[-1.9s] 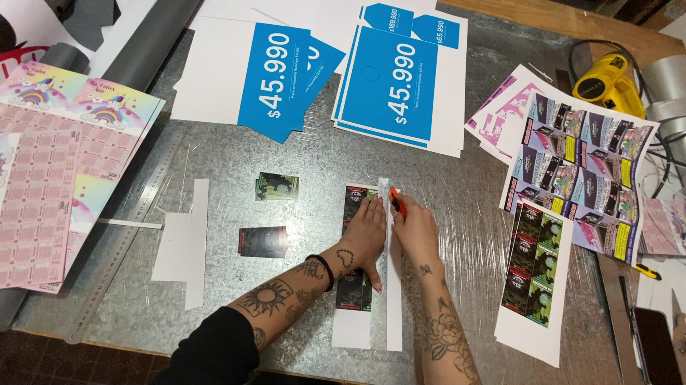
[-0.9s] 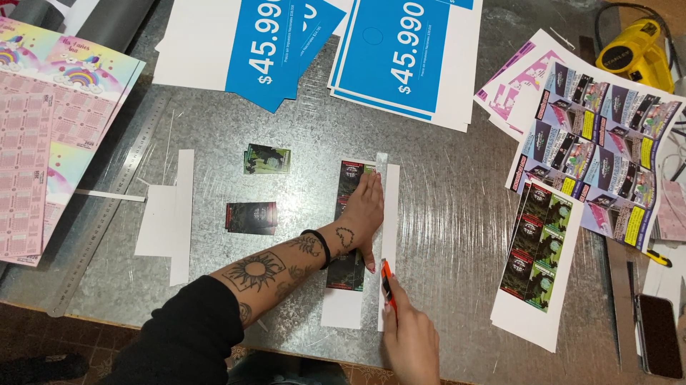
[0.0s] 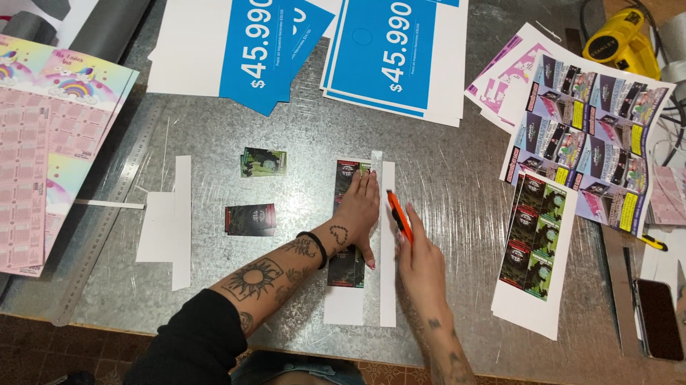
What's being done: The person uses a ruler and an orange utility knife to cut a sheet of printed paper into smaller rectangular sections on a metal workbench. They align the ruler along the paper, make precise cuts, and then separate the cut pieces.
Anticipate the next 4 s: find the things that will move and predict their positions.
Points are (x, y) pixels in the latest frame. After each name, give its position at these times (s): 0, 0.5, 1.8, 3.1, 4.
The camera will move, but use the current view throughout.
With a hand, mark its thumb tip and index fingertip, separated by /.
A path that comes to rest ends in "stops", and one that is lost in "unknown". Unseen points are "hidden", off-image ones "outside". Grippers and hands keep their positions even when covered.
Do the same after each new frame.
orange utility knife: (399, 214) (389, 180) (386, 289) (388, 179) (386, 298)
right hand: (407, 242)/(408, 211) (391, 200)/(394, 176) (390, 316)/(396, 284) (388, 197)/(389, 177) (391, 328)/(395, 294)

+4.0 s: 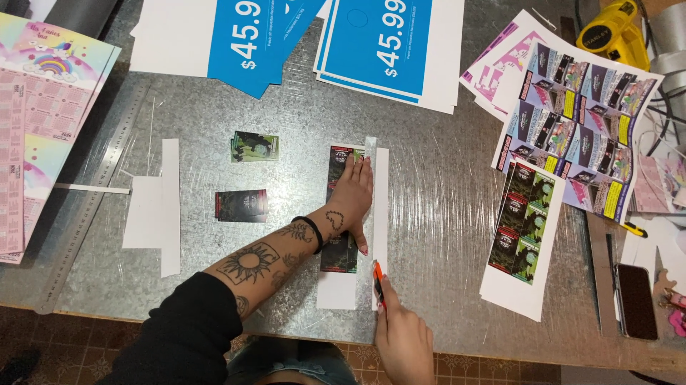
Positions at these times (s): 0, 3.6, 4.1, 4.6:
orange utility knife: (378, 282) hidden hidden (506, 364)
short metal ruler: (367, 227) hidden hidden (468, 284)
green and black printed card sheet: (345, 227) (354, 227) (354, 213) (353, 230)
left hand: (361, 259)/(373, 173) (334, 228)/(387, 227) (383, 207)/(381, 187) (346, 222)/(370, 184)

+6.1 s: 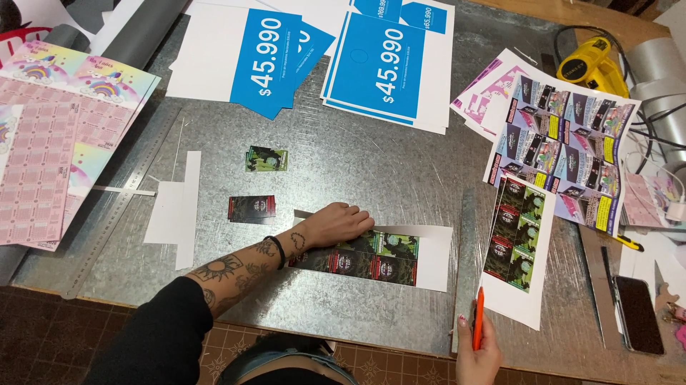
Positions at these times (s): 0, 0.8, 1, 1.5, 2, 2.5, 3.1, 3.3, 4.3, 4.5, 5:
orange utility knife: (479, 318) (479, 314) (475, 315) (473, 313) (486, 329) (417, 335) (403, 315) (394, 312) (415, 359) (415, 359) (396, 348)
short metal ruler: (465, 269) (464, 269) (463, 269) (461, 269) (465, 273) (398, 284) (402, 262) (400, 262) (404, 265) (404, 261) (403, 257)
green and black printed card sheet: (364, 256) (355, 247) (353, 239) (352, 240) (347, 230) (348, 230) (354, 217) stops
left hand: (359, 222)/(360, 223) (357, 233)/(367, 227) (361, 230)/(361, 224) (357, 218)/(363, 205) (365, 212)/(349, 197) (365, 217)/(356, 194) (375, 204)/(368, 184) (402, 236)/(402, 202) (406, 249)/(406, 206) stops
right hand: (462, 320)/(478, 306) (461, 318)/(477, 304) (458, 319)/(476, 305) (456, 318)/(470, 303) (460, 332)/(469, 322) (398, 338)/(416, 319) (391, 326)/(414, 302) (389, 322)/(412, 293) (399, 336)/(419, 347) (396, 339)/(413, 345) (401, 338)/(411, 349)

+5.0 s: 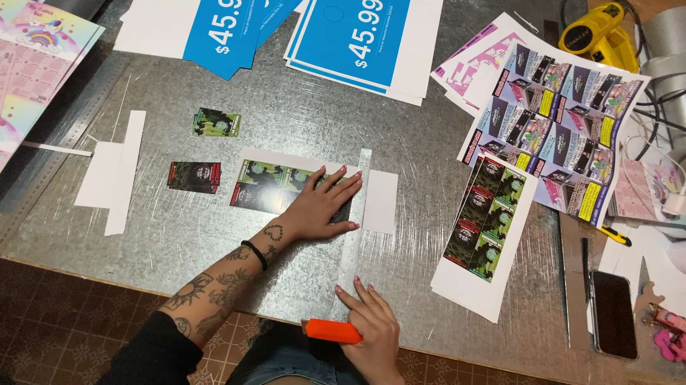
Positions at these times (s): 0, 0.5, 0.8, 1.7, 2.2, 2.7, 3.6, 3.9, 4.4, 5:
orange utility knife: (333, 332) (334, 335) (333, 334) (332, 333) (332, 334) (333, 333) (402, 266) (389, 213) (376, 203) (370, 200)
right hand: (341, 322)/(349, 333) (346, 322)/(350, 334) (347, 322)/(350, 333) (343, 320)/(348, 334) (345, 321)/(349, 335) (345, 321)/(350, 335) (384, 276)/(391, 286) (387, 230)/(391, 222) (375, 221)/(379, 198) (367, 220)/(370, 198)

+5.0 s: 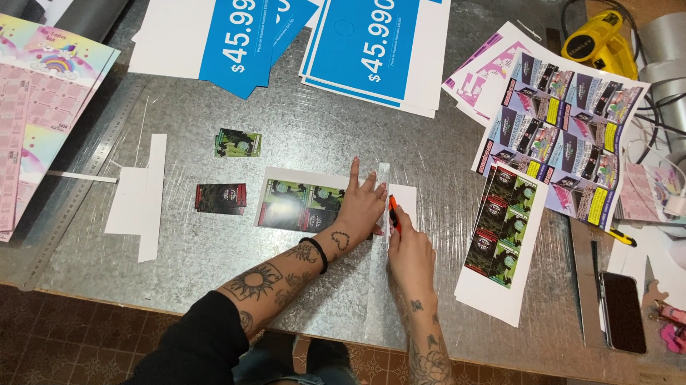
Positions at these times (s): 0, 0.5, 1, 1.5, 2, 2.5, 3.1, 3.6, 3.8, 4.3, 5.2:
orange utility knife: (394, 214) (391, 248) (390, 272) (397, 210) (390, 211) (389, 260) (415, 291) (417, 269) (417, 262) (424, 258) (382, 277)
left hand: (377, 227)/(384, 195) (379, 230)/(383, 195) (379, 233)/(385, 193) (377, 230)/(383, 195) (374, 219)/(383, 194) (377, 226)/(385, 191) (379, 232)/(386, 190) (382, 233)/(386, 190) (381, 233)/(386, 190) (367, 225)/(365, 177) (345, 184)/(336, 167)
right hand: (392, 235)/(394, 212) (393, 272)/(397, 243) (391, 298)/(397, 266) (399, 237)/(402, 211) (393, 235)/(393, 211) (392, 287)/(396, 255) (417, 301)/(418, 279) (424, 279)/(424, 254) (424, 272)/(424, 248) (429, 267)/(431, 241) (366, 290)/(387, 297)

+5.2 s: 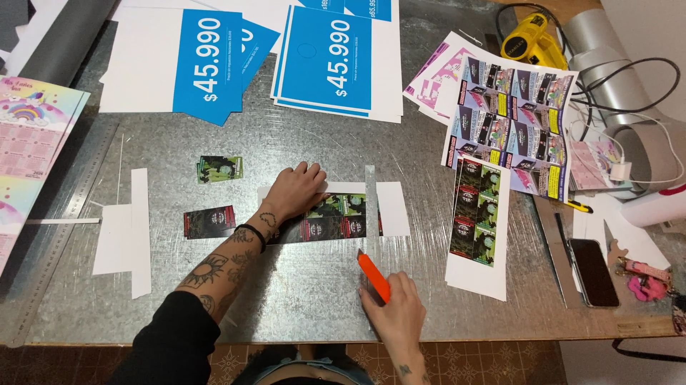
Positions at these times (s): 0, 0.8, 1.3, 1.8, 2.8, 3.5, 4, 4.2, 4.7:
orange utility knife: (375, 277) (367, 272) (384, 257) (411, 236) (494, 289) (475, 316) (484, 290) (423, 286) (332, 269)
short metal ruler: (373, 244) (358, 220) (368, 213) (365, 223) (425, 256) (416, 313) (427, 276) (409, 252) (349, 218)
green and black printed card sheet: (316, 217) (326, 241) (331, 246) (338, 234) (340, 233) (338, 226) (335, 219) (335, 219) (337, 229)
white L-shaped paper offcut: hidden hidden hidden (303, 182) (118, 209) stops
left hand: (328, 195)/(317, 181) (309, 240)/(309, 218) (319, 236)/(320, 223) (313, 236)/(318, 231) (160, 248)/(139, 230) (301, 272)/(333, 205) (340, 266)/(330, 207) (344, 257)/(322, 211) (324, 296)/(313, 250)
right hand: (362, 292)/(383, 295) (359, 280)/(367, 281) (378, 271)/(378, 273) (367, 239)/(384, 252) (437, 289)/(452, 304) (438, 339)/(458, 345) (438, 307)/(459, 316) (407, 292)/(415, 301) (352, 279)/(348, 276)

